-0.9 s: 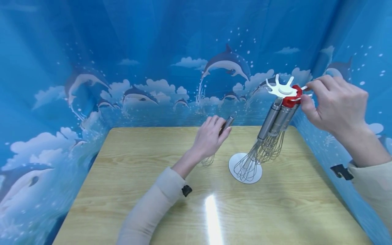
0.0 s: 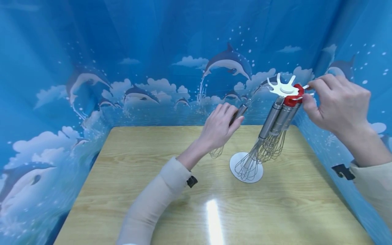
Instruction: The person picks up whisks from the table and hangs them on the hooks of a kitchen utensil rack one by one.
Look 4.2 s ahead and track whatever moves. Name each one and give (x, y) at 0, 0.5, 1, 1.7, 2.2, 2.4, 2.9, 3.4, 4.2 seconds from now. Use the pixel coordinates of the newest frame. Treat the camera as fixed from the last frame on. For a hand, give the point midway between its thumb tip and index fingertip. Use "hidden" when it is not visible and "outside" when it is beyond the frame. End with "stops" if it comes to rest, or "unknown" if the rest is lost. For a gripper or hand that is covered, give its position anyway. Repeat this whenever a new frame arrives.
small steel whisk: (229, 129) (234, 123) (240, 117) (245, 116) (246, 121) (248, 122) (253, 123) (256, 123) (257, 122)
left hand: (240, 117) (246, 111) (252, 106) (258, 105) (259, 109) (260, 109) (263, 112) (264, 112) (240, 112)
right hand: (310, 88) (310, 88) (310, 88) (310, 88) (309, 88) (310, 88) (309, 88) (309, 88) (311, 80)

